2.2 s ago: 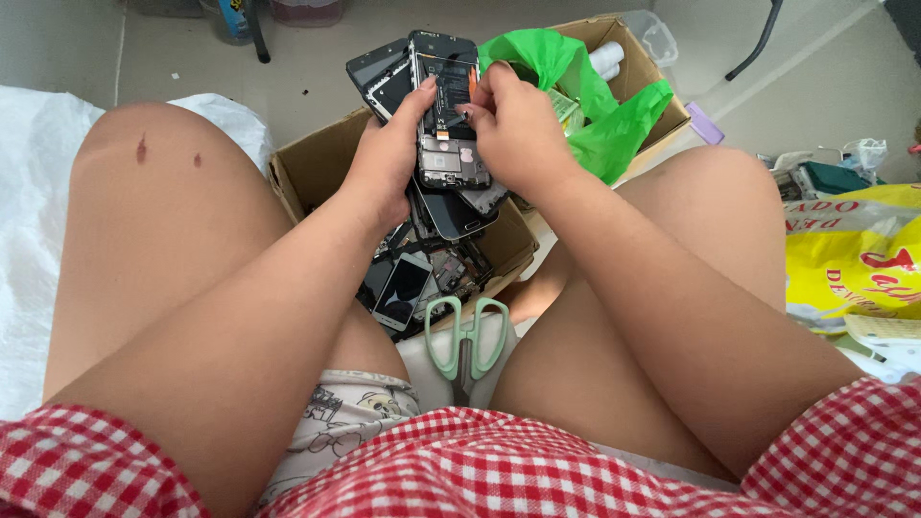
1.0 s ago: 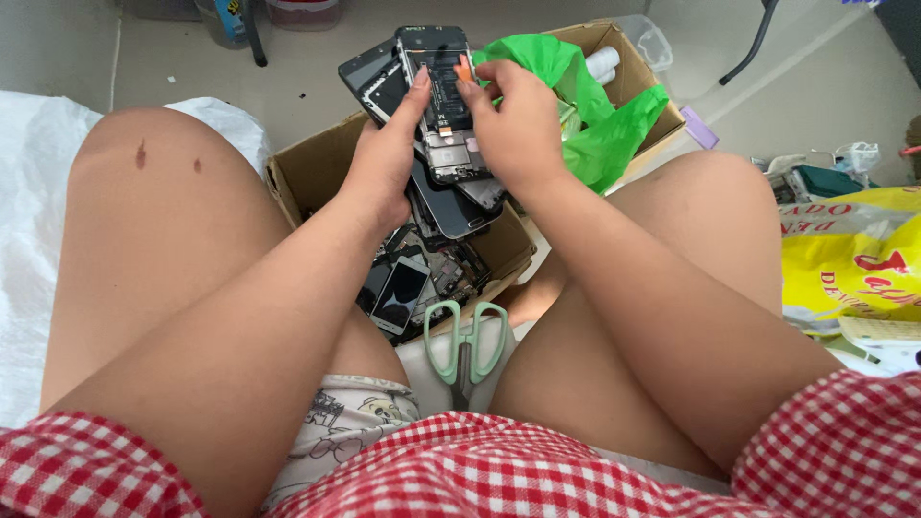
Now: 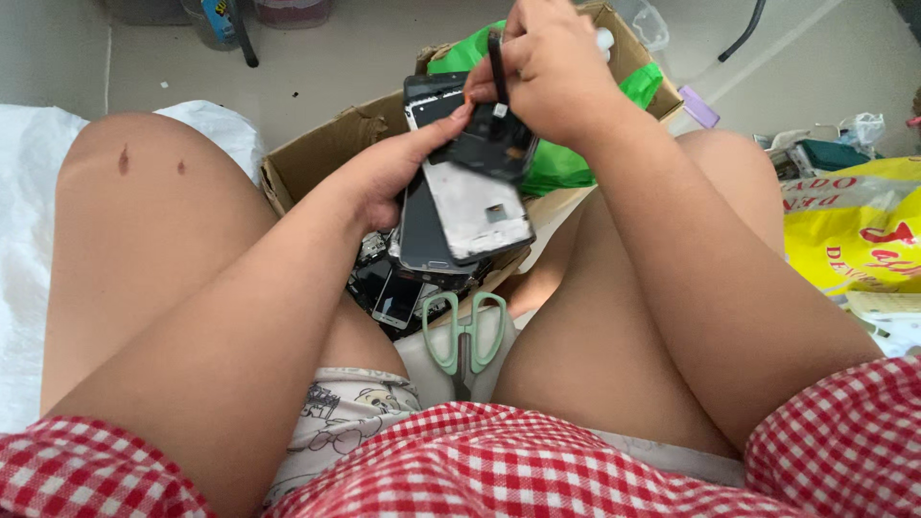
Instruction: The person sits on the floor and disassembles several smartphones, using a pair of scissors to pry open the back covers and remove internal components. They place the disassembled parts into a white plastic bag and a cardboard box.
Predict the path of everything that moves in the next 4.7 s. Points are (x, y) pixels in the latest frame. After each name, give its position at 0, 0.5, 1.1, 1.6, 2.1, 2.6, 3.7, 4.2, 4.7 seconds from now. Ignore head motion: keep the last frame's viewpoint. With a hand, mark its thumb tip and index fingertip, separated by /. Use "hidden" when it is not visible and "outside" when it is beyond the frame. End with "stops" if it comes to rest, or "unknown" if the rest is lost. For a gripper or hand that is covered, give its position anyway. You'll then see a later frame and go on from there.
stack of dismantled smartphones: (458, 194) (459, 186) (435, 183) (490, 256) (505, 270) (499, 277) (477, 263) (456, 232) (380, 173)
opened phone with orange tabs: (497, 122) (498, 98) (485, 154) (538, 290) (550, 306) (548, 310) (521, 292) (507, 254) (421, 152)
black phone battery: (501, 112) (494, 108) (495, 169) (539, 313) (554, 322) (553, 326) (600, 292) (587, 222) (578, 174)
left hand: (462, 110)/(484, 145) (472, 131)/(476, 133) (423, 86)/(467, 138) (538, 208)/(532, 217) (547, 235)/(548, 244) (549, 243)/(546, 254) (510, 220)/(505, 229) (479, 165)/(518, 187) (354, 75)/(414, 89)
right hand: (486, 88)/(482, 74) (473, 59)/(510, 80) (446, 147)/(473, 164) (499, 290)/(535, 307) (523, 305)/(530, 330) (532, 304)/(547, 337) (630, 276)/(649, 285) (534, 267)/(553, 234) (584, 158)/(564, 156)

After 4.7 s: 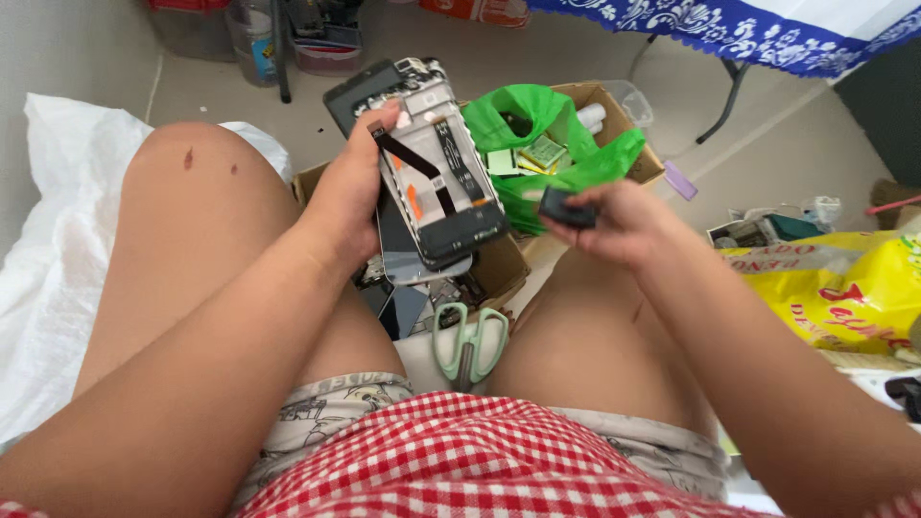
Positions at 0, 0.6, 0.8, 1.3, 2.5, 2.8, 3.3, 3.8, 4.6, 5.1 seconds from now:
stack of dismantled smartphones: (403, 187) (391, 185) (407, 186) (433, 193) (428, 194) (428, 193) (406, 180) (398, 172) (403, 156) (451, 199)
opened phone with orange tabs: (439, 173) (435, 179) (457, 189) (547, 177) (512, 167) (527, 172) (478, 157) (477, 187) hidden hidden
left hand: (392, 106)/(438, 122) (390, 104)/(422, 128) (394, 101)/(432, 133) (402, 111)/(442, 148) (429, 129)/(438, 158) (434, 136)/(442, 157) (379, 133)/(350, 159) (399, 141)/(356, 158) (406, 122)/(404, 123) (407, 119)/(435, 160)
right hand: (575, 194)/(557, 193) (496, 151)/(480, 169) (487, 190)/(473, 193) (565, 174)/(548, 172) (535, 185)/(492, 195) (543, 199)/(518, 188) (482, 217)/(489, 232) (411, 271)/(437, 253) (540, 210)/(567, 138) (484, 173)/(469, 188)

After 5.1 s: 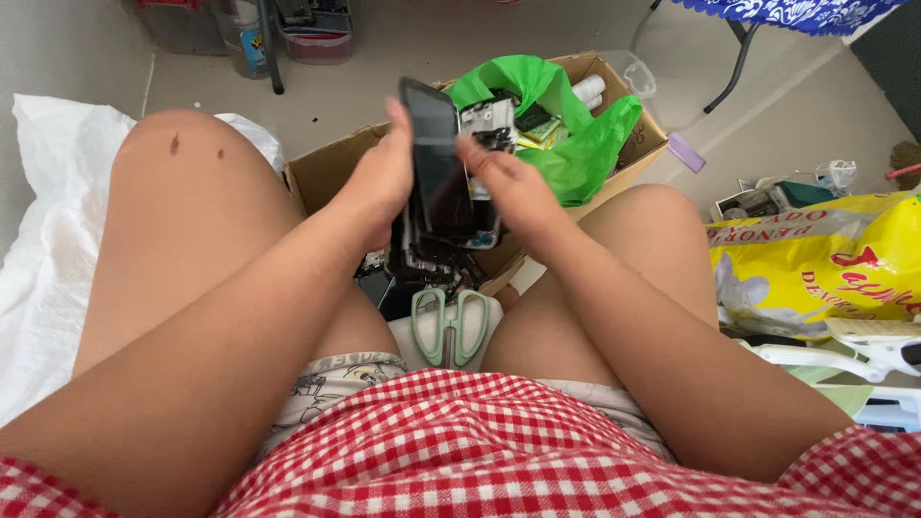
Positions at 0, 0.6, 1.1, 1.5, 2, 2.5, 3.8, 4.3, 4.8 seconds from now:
stack of dismantled smartphones: (439, 180) (449, 179) (432, 165) (448, 164) (462, 164) (421, 142) (459, 165) (458, 170) (462, 156)
left hand: (387, 98)/(423, 141) (452, 159)/(431, 155) (426, 122)/(424, 125) (444, 132)/(427, 126) (439, 128)/(428, 135) (406, 103)/(432, 109) (396, 98)/(409, 118) (430, 115)/(427, 125) (370, 89)/(401, 91)
right hand: (469, 151)/(458, 168) (500, 154)/(474, 165) (522, 167)/(505, 132) (521, 168)/(514, 116) (499, 162)/(501, 132) (542, 143)/(533, 108) (538, 144)/(507, 132) (510, 126)/(466, 141) (544, 147)/(516, 131)

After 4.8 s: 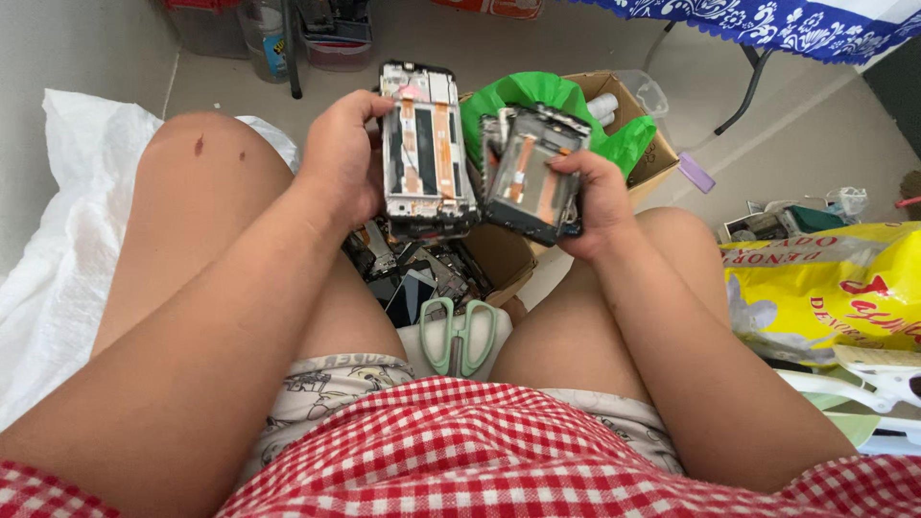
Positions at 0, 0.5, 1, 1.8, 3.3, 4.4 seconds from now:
stack of dismantled smartphones: (475, 165) (478, 161) (463, 188) (459, 210) (483, 223) (428, 268)
opened phone with white battery: hidden hidden hidden (409, 179) (454, 194) (375, 247)
left hand: (388, 97)/(418, 100) (407, 97)/(417, 85) (423, 122)/(437, 124) (448, 159)/(394, 144) (446, 137)/(432, 94) (373, 188)/(351, 166)
right hand: (556, 159)/(529, 143) (548, 146)/(511, 138) (492, 168)/(475, 163) (492, 168)/(470, 181) (489, 174)/(462, 176) (405, 213)/(392, 195)

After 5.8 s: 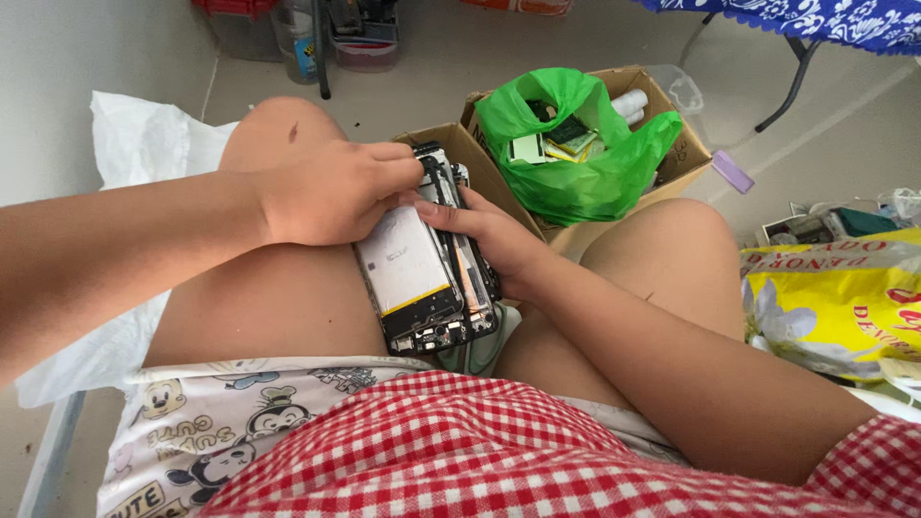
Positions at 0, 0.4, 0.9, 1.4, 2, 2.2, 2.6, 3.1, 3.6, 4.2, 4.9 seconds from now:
stack of dismantled smartphones: (452, 266) (448, 269) (446, 268) (445, 268) (444, 270) (449, 270) (453, 267) (459, 248) (467, 199) (490, 112) (77, 27)
opened phone with white battery: (406, 259) (399, 259) (398, 263) (397, 261) (395, 268) (398, 267) (401, 267) (399, 235) (276, 305) (255, 329) (255, 329)
white plastic sack: (144, 158) (144, 158) (144, 158) (144, 158) (144, 158) (144, 158) (144, 158) (144, 158) (144, 158) (144, 158) (33, 195)
left hand: (405, 205)/(402, 192) (379, 206)/(390, 193) (390, 208)/(384, 190) (390, 216)/(387, 199) (387, 217)/(381, 204) (394, 213)/(386, 203) (391, 215)/(383, 204) (373, 146)/(345, 107) (150, 248)/(194, 286) (80, 280)/(76, 288) (31, 147)/(5, 71)
right hand: (426, 208)/(414, 194) (421, 208)/(409, 194) (418, 214)/(402, 200) (421, 213)/(403, 195) (416, 217)/(406, 194) (417, 216)/(408, 196) (424, 213)/(417, 196) (430, 182)/(408, 176) (481, 146)/(455, 160) (525, 48)/(473, 58) outside/(60, 39)

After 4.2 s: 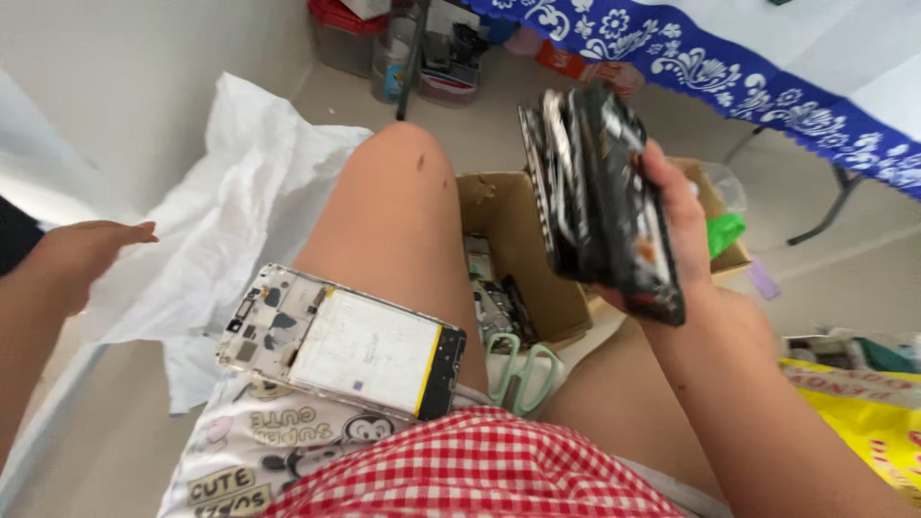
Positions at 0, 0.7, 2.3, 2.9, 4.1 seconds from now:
stack of dismantled smartphones: (600, 199) (258, 39) hidden hidden hidden
white plastic sack: (223, 216) (192, 182) outside (131, 90) outside
left hand: (153, 241)/(145, 246) (169, 121)/(167, 50) outside outside outside
right hand: (652, 153)/(598, 148) outside/(239, 44) outside (346, 42)/(379, 53) outside

